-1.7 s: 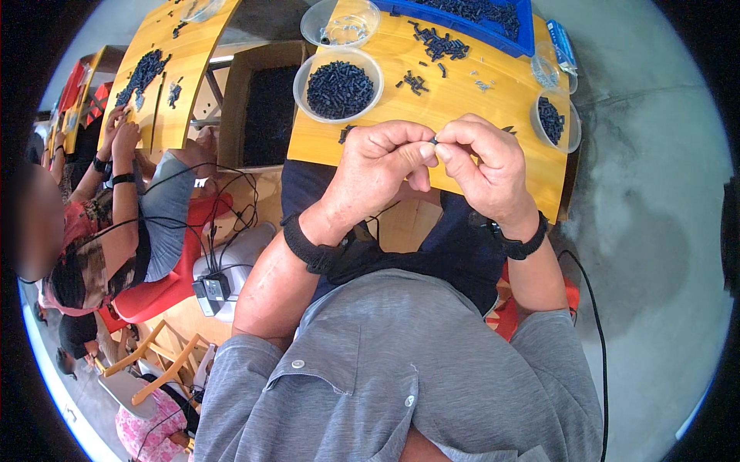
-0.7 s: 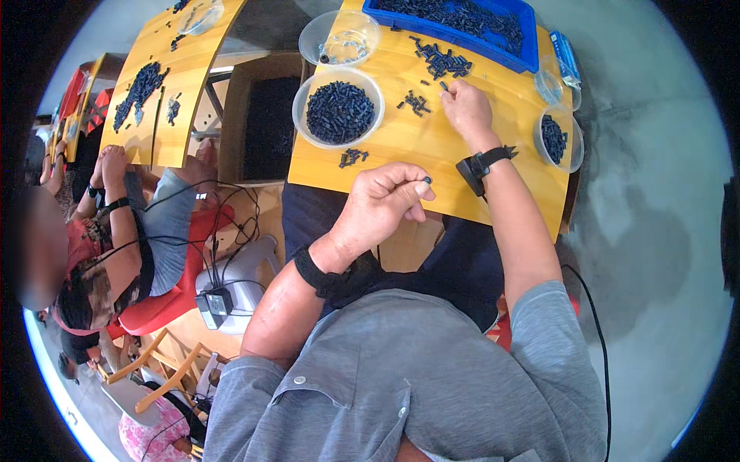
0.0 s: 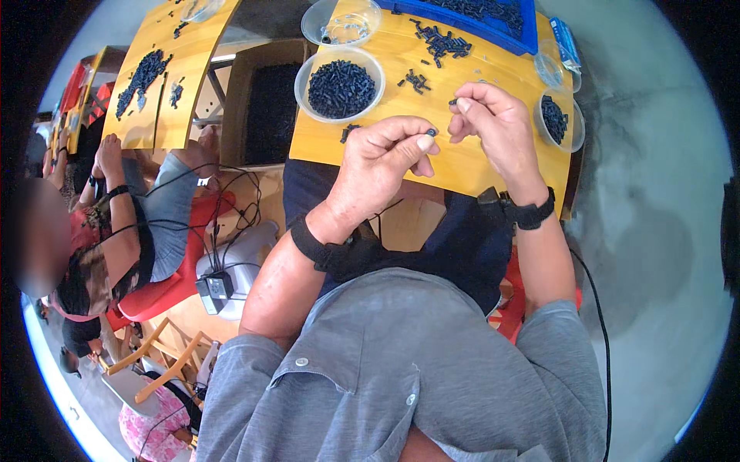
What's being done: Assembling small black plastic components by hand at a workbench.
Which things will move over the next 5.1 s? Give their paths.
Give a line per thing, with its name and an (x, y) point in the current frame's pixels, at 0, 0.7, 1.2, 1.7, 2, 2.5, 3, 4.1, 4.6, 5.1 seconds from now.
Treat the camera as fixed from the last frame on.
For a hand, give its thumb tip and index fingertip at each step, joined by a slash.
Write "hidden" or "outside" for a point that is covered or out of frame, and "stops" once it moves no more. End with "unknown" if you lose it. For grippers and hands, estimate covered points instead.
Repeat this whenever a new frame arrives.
small black plastic housing: (429, 148) (429, 146) (429, 147) (436, 141) (441, 138) (434, 130) (434, 135) (446, 135) (444, 146) hidden
small black plastic insert: (453, 103) (436, 146) (431, 148) hidden hidden hidden hidden hidden hidden hidden
right hand: (463, 101)/(455, 99) (449, 140)/(440, 136) (444, 143)/(436, 143) (445, 142)/(438, 140) (452, 133)/(438, 132) (457, 118)/(444, 147) (444, 124)/(435, 130) (454, 110)/(450, 162) (444, 122)/(449, 168) (483, 120)/(476, 149)

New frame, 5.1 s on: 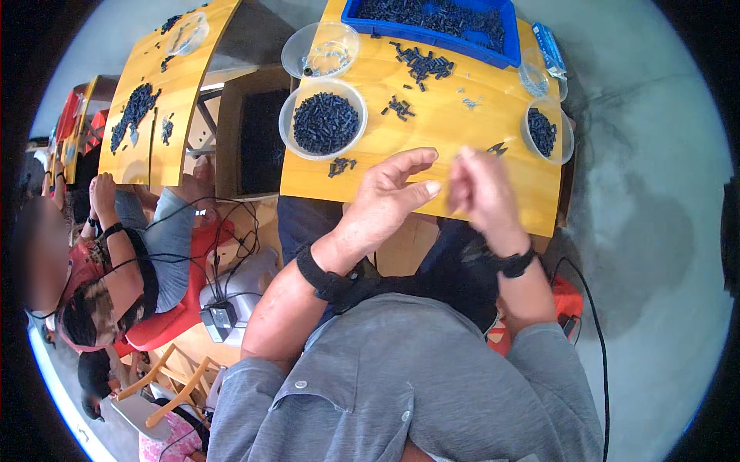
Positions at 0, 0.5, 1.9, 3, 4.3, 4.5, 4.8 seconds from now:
small black plastic housing: hidden hidden (426, 144) (416, 191) (405, 179) (403, 172) (414, 145)
left hand: (434, 182)/(437, 159) (400, 179)/(398, 173) (417, 146)/(423, 148) (411, 192)/(413, 196) (403, 182)/(406, 185) (403, 177)/(406, 178) (409, 152)/(413, 149)
right hand: (468, 146)/(463, 177) (529, 111)/(537, 121) (434, 146)/(429, 147) (473, 78)/(476, 81) (469, 74)/(472, 77) (470, 73)/(471, 74) (462, 77)/(456, 77)

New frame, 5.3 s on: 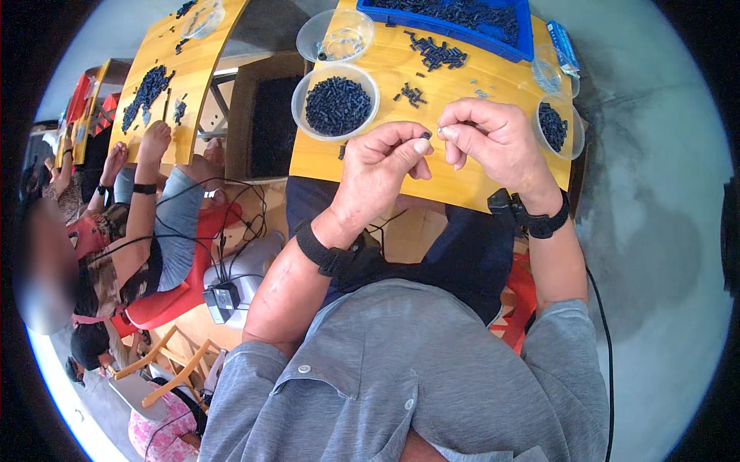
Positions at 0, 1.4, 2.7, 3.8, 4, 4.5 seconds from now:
small black plastic housing: (427, 135) hidden (430, 157) (418, 142) (425, 143) (429, 154)
small black plastic insert: hidden hidden hidden (451, 75) (455, 94) (436, 146)
left hand: (422, 144)/(429, 140) (428, 169)/(429, 170) (430, 166)/(431, 166) (418, 153)/(422, 149) (422, 154)/(427, 146) (426, 166)/(433, 154)
right hand: (450, 129)/(443, 132) (438, 163)/(436, 164) (443, 135)/(441, 139) (447, 81)/(444, 80) (461, 95)/(455, 93) (446, 149)/(439, 139)

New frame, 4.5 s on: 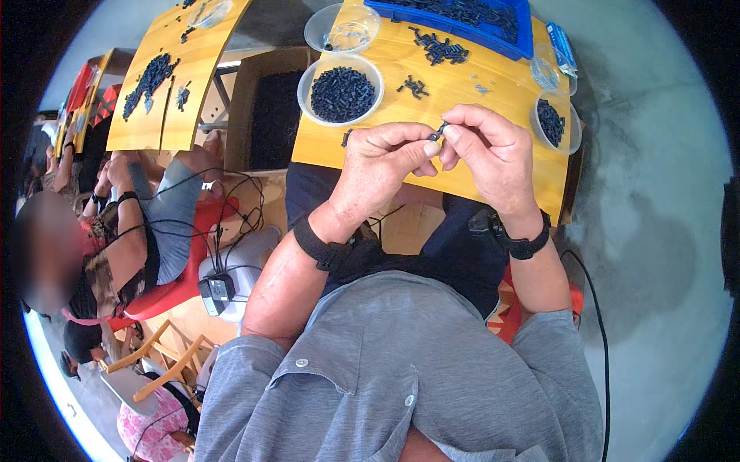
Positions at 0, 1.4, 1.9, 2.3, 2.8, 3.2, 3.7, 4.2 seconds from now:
left hand: (431, 148)/(438, 137) (430, 145)/(438, 148) (438, 151)/(445, 152) (435, 138)/(436, 132) (437, 147)/(443, 137) (442, 151)/(448, 148) (439, 151)/(448, 152) (426, 165)/(438, 160)
right hand: (451, 131)/(444, 121) (441, 142)/(437, 131) (452, 145)/(441, 136) (466, 109)/(448, 133) (452, 112)/(435, 165) (447, 118)/(449, 171) (439, 118)/(449, 166) (432, 142)/(431, 173)

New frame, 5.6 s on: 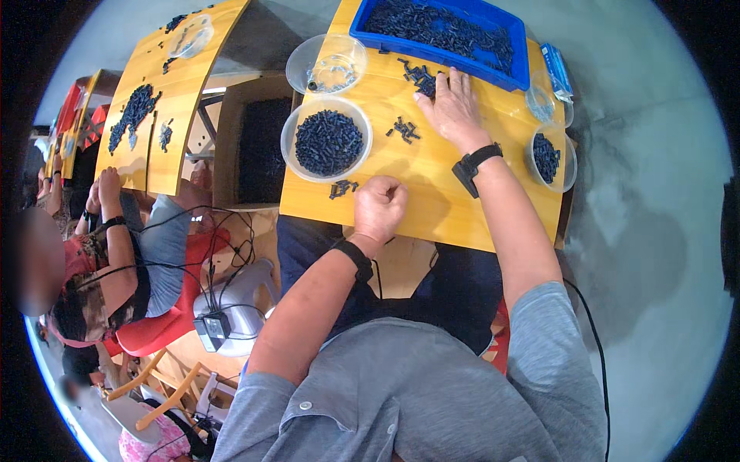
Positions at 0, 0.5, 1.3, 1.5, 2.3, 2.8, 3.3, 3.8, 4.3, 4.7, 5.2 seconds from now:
pile of black plastic parts: (427, 83) (422, 78) (424, 89) (423, 93) (413, 116) (408, 121) (421, 124) stops
right hand: (420, 95)/(443, 72) (411, 88)/(436, 67) (415, 90)/(431, 73) (414, 95)/(429, 77) (409, 112)/(425, 93) (401, 121)/(417, 101) (403, 82)/(406, 68) (404, 88)/(406, 81) (397, 66)/(390, 56) (399, 67)/(399, 66) (392, 77)/(396, 75)

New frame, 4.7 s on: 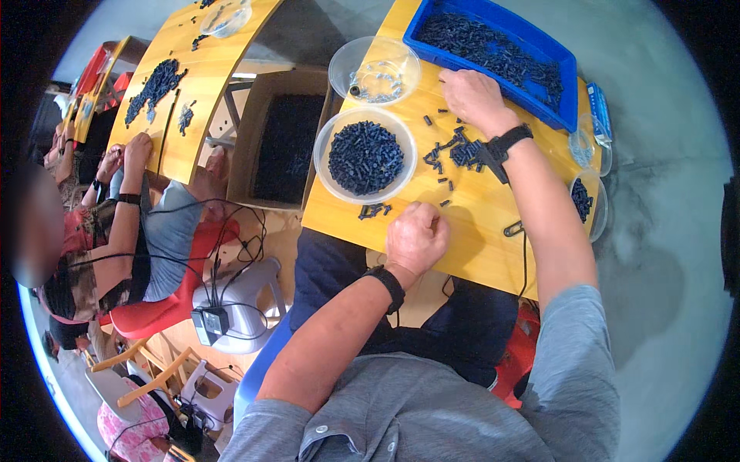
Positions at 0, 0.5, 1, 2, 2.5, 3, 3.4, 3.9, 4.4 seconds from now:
small black plastic housing: hidden hidden hidden (486, 140) (492, 190) (473, 225) (454, 257) (443, 254) hidden
left hand: (441, 218)/(434, 220) (443, 218)/(435, 219) (443, 216)/(436, 219) (441, 215)/(434, 218) (440, 212)/(432, 212) (443, 227)/(444, 214) (456, 263)/(458, 252) (441, 262)/(439, 257) (434, 239)/(435, 242)
right hand: (451, 85)/(451, 84) (442, 94)/(446, 93) (404, 138)/(396, 124) (487, 148)/(483, 139) (493, 198)/(488, 184) (478, 231)/(472, 222) (466, 259)/(460, 260) (453, 252)/(447, 257) (509, 189)/(505, 187)

